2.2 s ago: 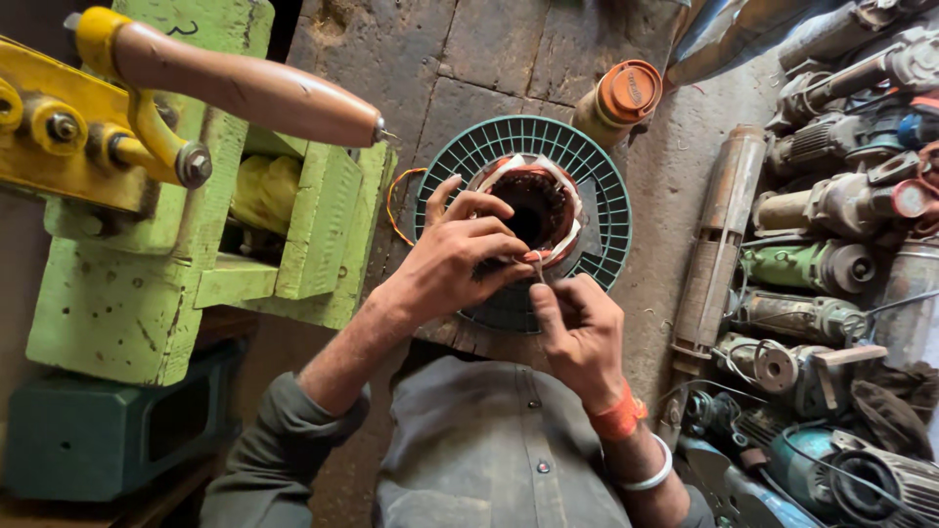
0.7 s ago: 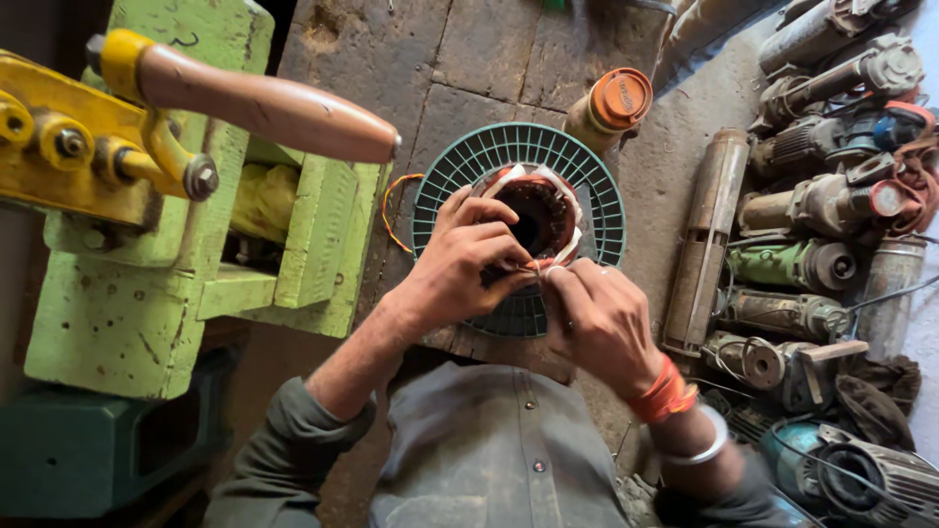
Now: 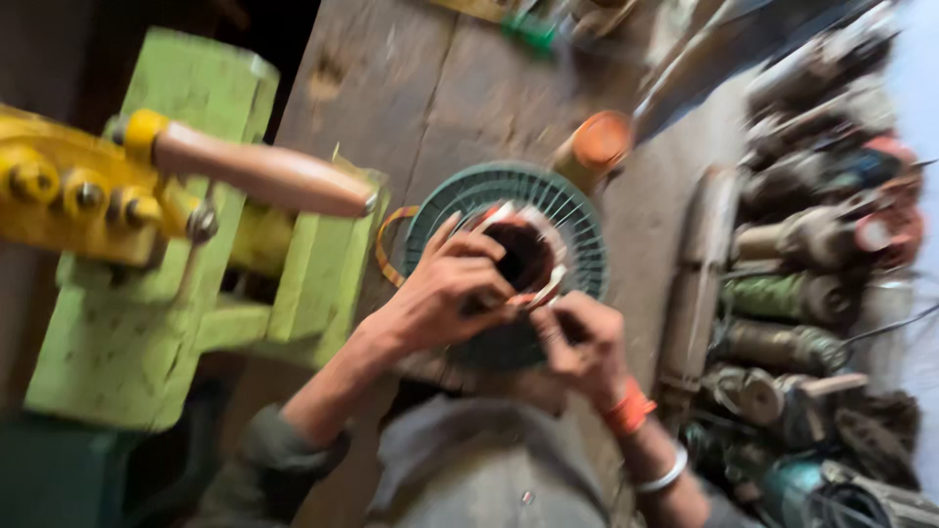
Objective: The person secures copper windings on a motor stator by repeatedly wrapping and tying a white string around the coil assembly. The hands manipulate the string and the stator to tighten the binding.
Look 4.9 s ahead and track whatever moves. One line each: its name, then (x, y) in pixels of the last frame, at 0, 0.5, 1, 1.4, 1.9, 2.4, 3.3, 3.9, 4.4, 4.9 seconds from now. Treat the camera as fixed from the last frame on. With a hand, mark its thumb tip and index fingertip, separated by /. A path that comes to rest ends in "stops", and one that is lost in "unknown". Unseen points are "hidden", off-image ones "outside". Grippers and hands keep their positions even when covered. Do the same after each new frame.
copper-wound motor stator: (512, 257) (520, 255) (510, 261) (510, 261) (510, 261) (510, 261) (510, 261) (512, 275) (529, 294) (537, 282)
white binding string: (531, 304) (546, 314) (602, 389) (632, 405) (496, 325) (523, 358) (523, 337) (516, 380) (533, 415) (531, 397)
thin copper wire needle: hidden hidden hidden hidden (553, 368) (557, 358) (566, 331) (591, 331) hidden hidden
left hand: (513, 318)/(497, 302) (512, 308)/(509, 294) (523, 404)/(531, 400) (501, 370)/(505, 358) (527, 381)/(530, 379) (481, 350)/(482, 357) (566, 398)/(553, 400) (533, 339)/(515, 315) (509, 369)/(524, 346) (520, 360)/(531, 332)
right hand: (533, 301)/(540, 303) (569, 345)/(570, 340) (668, 346)/(678, 337) (681, 368)/(679, 357) (496, 398)/(488, 405) unknown

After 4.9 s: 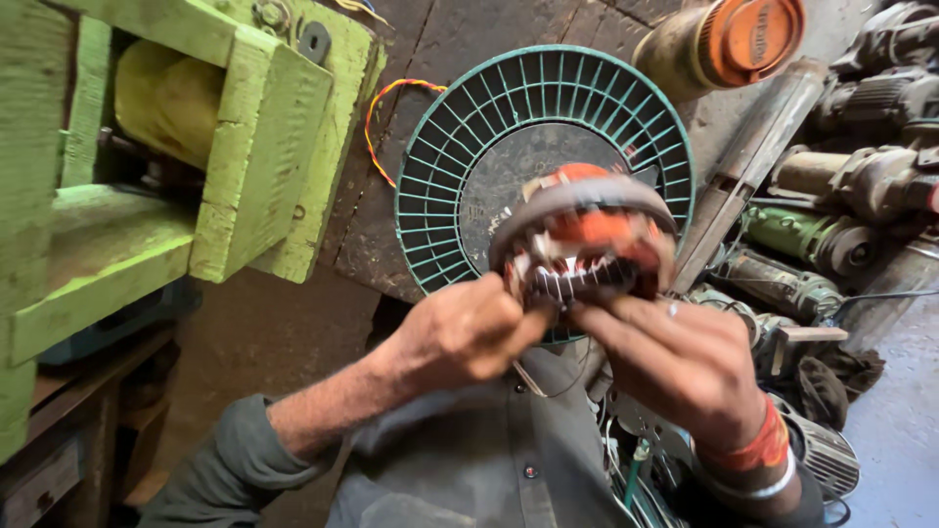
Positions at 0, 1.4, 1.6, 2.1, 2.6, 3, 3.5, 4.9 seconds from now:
copper-wound motor stator: (582, 242) (565, 220) (568, 238) (568, 238) (568, 238) (568, 238) (568, 238) (548, 216)
white binding string: (528, 381) (511, 332) (519, 320) (634, 364) (562, 335) (575, 320) (614, 389) (538, 297)
left hand: (524, 326)/(550, 300) (557, 319)/(575, 315) (573, 376)/(575, 375) (538, 362)/(522, 363) (529, 414)/(558, 407) (573, 415)/(601, 442) (507, 362)/(593, 310) (526, 307)/(532, 287)
right hand: (613, 332)/(580, 301) (558, 281)/(553, 260) (581, 293)/(570, 272) (770, 407)/(772, 398) (592, 401)/(582, 387) (606, 384)/(582, 377) (609, 354)/(642, 338) (574, 267)/(587, 294)

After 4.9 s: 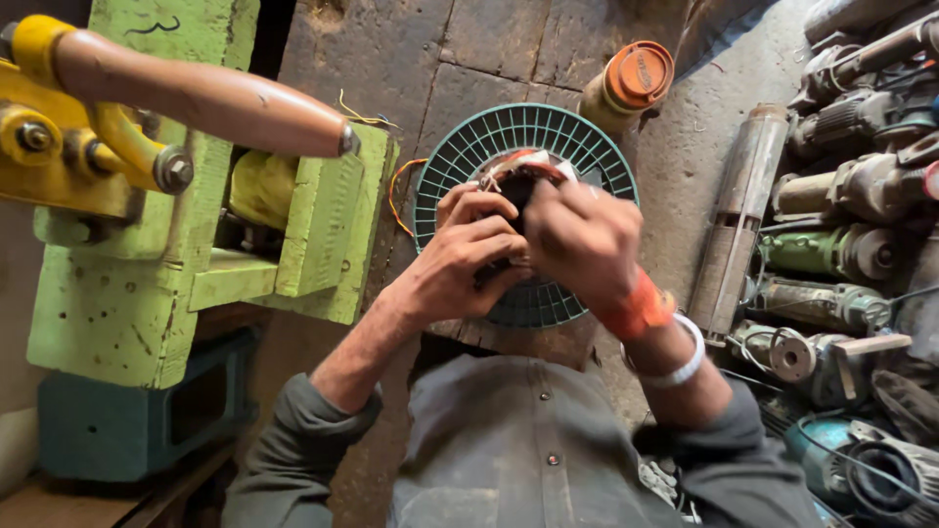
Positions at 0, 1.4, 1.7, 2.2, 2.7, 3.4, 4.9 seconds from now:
copper-wound motor stator: (524, 202) (536, 206) (539, 214) (539, 212) (538, 217) (543, 215) (534, 208)
white binding string: (528, 257) (548, 259) (557, 269) (593, 256) (607, 216) (605, 247) (531, 422)
left hand: (527, 277)/(525, 256) (538, 277)/(525, 262) (542, 287)/(532, 257) (560, 274)/(561, 254) (576, 274)/(562, 254) (566, 272)/(554, 256) (536, 310)/(533, 299)
right hand: (542, 219)/(556, 235) (554, 267)/(566, 263) (568, 277)/(577, 263) (576, 269)/(570, 240) (586, 220)/(581, 210) (575, 242)/(589, 195) (552, 390)/(559, 398)

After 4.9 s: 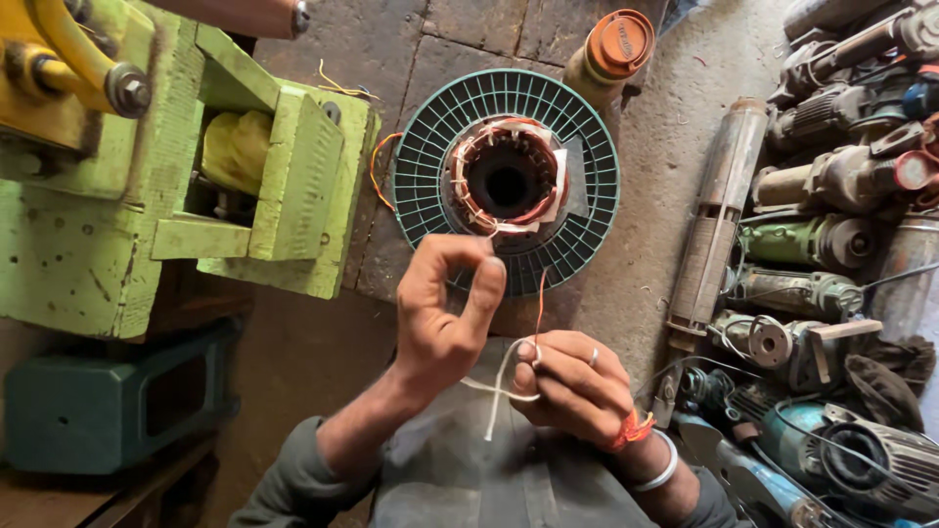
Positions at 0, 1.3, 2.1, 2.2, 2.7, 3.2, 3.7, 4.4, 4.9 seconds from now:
copper-wound motor stator: (508, 176) (508, 176) (502, 184) (507, 191) (530, 211) (530, 222) (528, 219) (512, 189) (512, 189)
white binding string: (499, 384) (470, 265) (516, 277) (521, 287) (531, 323) (530, 331) (524, 329) (500, 246) (585, 309)
thin copper wire needle: (540, 308) hidden (598, 243) (598, 243) (590, 285) (582, 325) hidden hidden hidden
left hand: (506, 272)/(504, 262) (500, 341)/(484, 353) (515, 248)/(486, 207) (516, 246)/(489, 216) (493, 257)/(503, 244) (490, 269)/(505, 254) (493, 264)/(506, 249) (516, 266)/(503, 263) (501, 273)/(495, 280)
right hand: (521, 354)/(528, 362) (724, 234)/(694, 244) (571, 205)/(576, 189) (568, 205)/(571, 188) (568, 236)/(567, 229) (570, 263)/(559, 257) (561, 266)/(548, 257) (520, 214)/(512, 170) (673, 342)/(657, 331)

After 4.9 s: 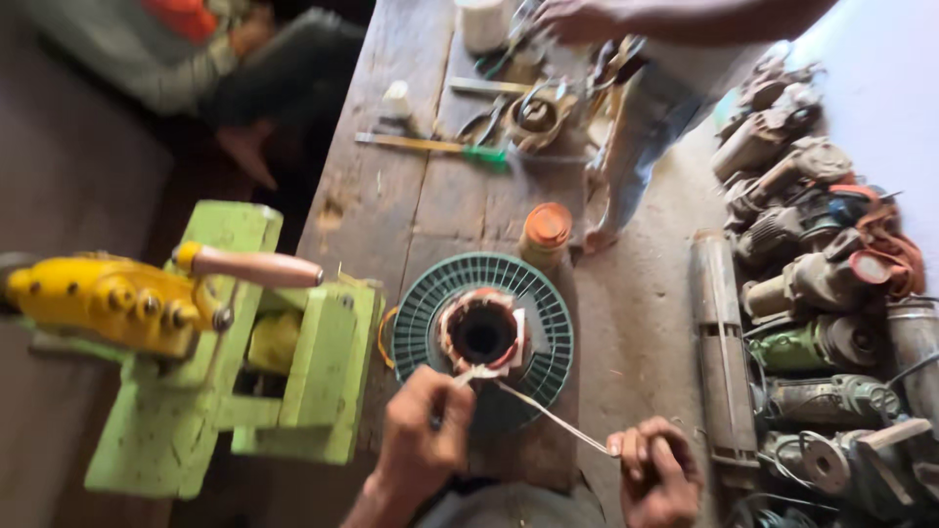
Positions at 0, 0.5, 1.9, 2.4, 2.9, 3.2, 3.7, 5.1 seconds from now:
white binding string: (550, 415) (499, 397) (523, 380) (516, 374) (511, 361) (526, 370) (517, 360) (524, 365)
left hand: (470, 392)/(466, 399) (488, 448)/(503, 435) (503, 379)/(497, 360) (507, 373)/(497, 359) (504, 378)/(497, 366) (502, 382)/(494, 362) (507, 365)/(499, 358) (519, 391)/(492, 367)
right hand: (642, 436)/(626, 427) (516, 414)/(512, 417) (525, 396)/(546, 409) (528, 388)/(534, 374) (516, 360)/(523, 359) (535, 379)/(541, 382) (528, 366)/(527, 346) (524, 357)/(524, 330)

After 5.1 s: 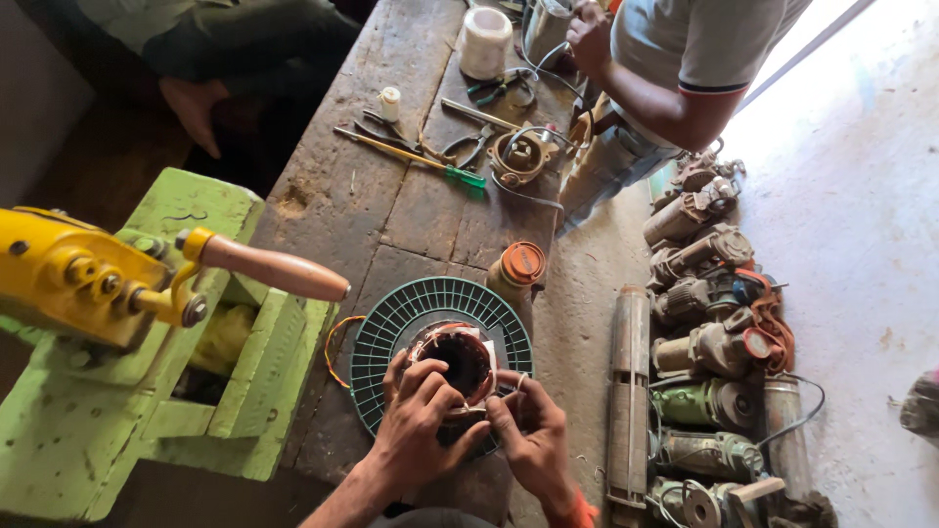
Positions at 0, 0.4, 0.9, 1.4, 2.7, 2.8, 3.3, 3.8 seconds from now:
copper-wound motor stator: (452, 367) (449, 368) (449, 363) (453, 348) stops
white binding string: (491, 403) (477, 412) (485, 410) (486, 399) (420, 411) (411, 412) (415, 420) (427, 428)
left hand: (483, 429)/(459, 403) (482, 413)/(457, 405) (476, 410)/(464, 393) (476, 416)/(469, 382) (466, 455)/(466, 463) (440, 439)/(447, 453) (432, 470)/(419, 481) (495, 488)/(486, 494)
right hand: (493, 396)/(494, 368) (493, 419)/(491, 392) (500, 422)/(500, 395) (502, 419)/(505, 393) (475, 473)/(482, 488) (472, 471)/(478, 480) (501, 482)/(500, 473) (529, 451)/(536, 435)

